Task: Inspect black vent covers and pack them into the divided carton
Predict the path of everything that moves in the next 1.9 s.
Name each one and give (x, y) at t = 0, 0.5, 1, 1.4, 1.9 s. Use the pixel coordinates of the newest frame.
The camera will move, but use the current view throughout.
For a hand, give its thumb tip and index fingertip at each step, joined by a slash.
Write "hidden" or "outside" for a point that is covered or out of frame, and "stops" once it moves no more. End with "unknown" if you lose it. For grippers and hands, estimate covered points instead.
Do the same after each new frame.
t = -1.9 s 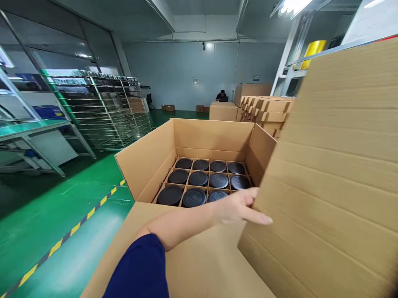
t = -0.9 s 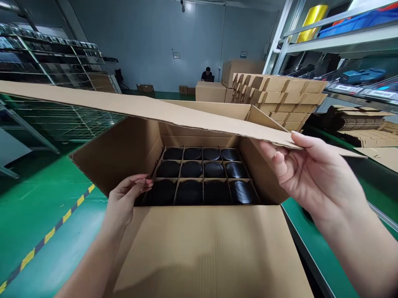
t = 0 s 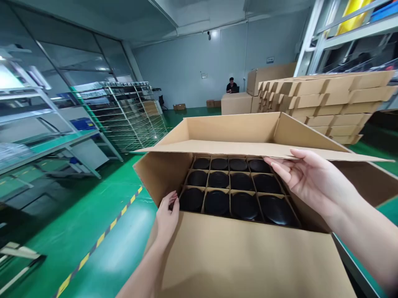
flat cardboard sheet: (249, 150) (243, 155) (233, 151) (230, 152) (233, 153)
left hand: (178, 200)/(177, 194) (171, 203)/(161, 195) (175, 201)/(164, 192) stops
right hand: (289, 154)/(287, 152) (280, 162)/(278, 157) (270, 152)/(266, 150) (269, 153)/(264, 150) (269, 158)/(268, 157)

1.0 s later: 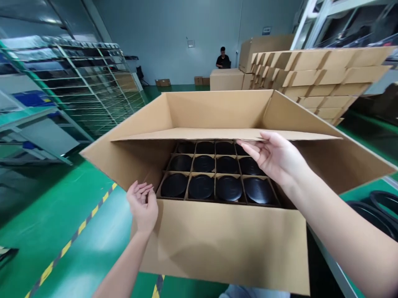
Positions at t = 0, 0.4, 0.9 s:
right hand: (259, 136)/(255, 134) (257, 137)/(253, 134) (257, 142)/(257, 141)

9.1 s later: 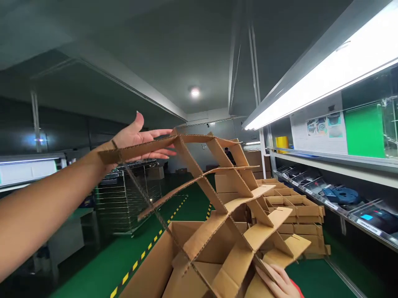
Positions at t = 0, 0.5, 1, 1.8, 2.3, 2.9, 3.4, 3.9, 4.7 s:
cardboard divider grid: (215, 211) (182, 254) (159, 254) (173, 292) outside outside outside (205, 296) outside
left hand: (143, 112)/(172, 134) (132, 192)/(139, 191) unknown
right hand: outside/(259, 272) (259, 286)/(251, 288) (240, 284)/(237, 291) outside outside outside outside (233, 297)/(239, 290) (251, 296)/(254, 290)

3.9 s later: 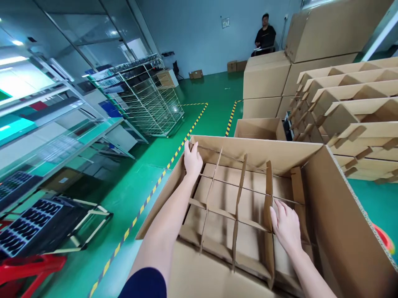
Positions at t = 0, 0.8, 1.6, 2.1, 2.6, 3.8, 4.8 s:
left hand: (196, 154)/(196, 144) (206, 165)/(207, 156) (234, 171)/(237, 165) (237, 163)/(242, 158) (260, 174)/(257, 172) (250, 175)/(256, 168) (249, 228)/(255, 226)
right hand: (271, 210)/(275, 201) (291, 209)/(294, 202) (289, 214)/(292, 201) (296, 203)/(299, 190) (298, 206)/(302, 190) (262, 194)/(265, 185) (308, 244)/(303, 229)

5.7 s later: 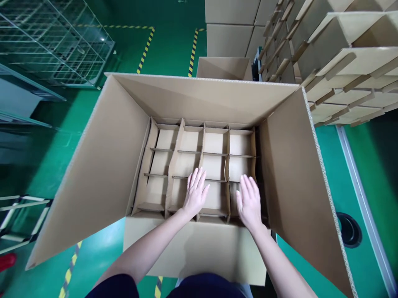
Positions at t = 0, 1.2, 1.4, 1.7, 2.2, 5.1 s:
cardboard divider grid: (200, 170) (163, 166) (171, 161) (172, 159) (160, 181) hidden
left hand: (207, 186)/(206, 171) (173, 142)/(172, 132) (176, 144)/(177, 133) (173, 140)/(170, 132) (147, 146)/(144, 138) outside
right hand: (237, 191)/(241, 177) (187, 181)/(189, 171) (187, 181)/(188, 171) (187, 181)/(188, 171) (192, 179)/(192, 168) outside

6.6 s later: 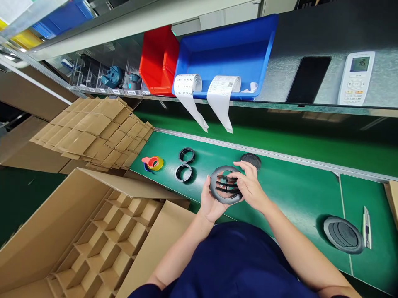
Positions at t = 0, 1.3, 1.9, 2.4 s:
round black vent cover: (227, 185) (225, 183) (226, 182) (219, 183)
right hand: (238, 181)/(228, 178) (243, 177)/(230, 174) (246, 174)/(232, 174) (221, 199)/(217, 181)

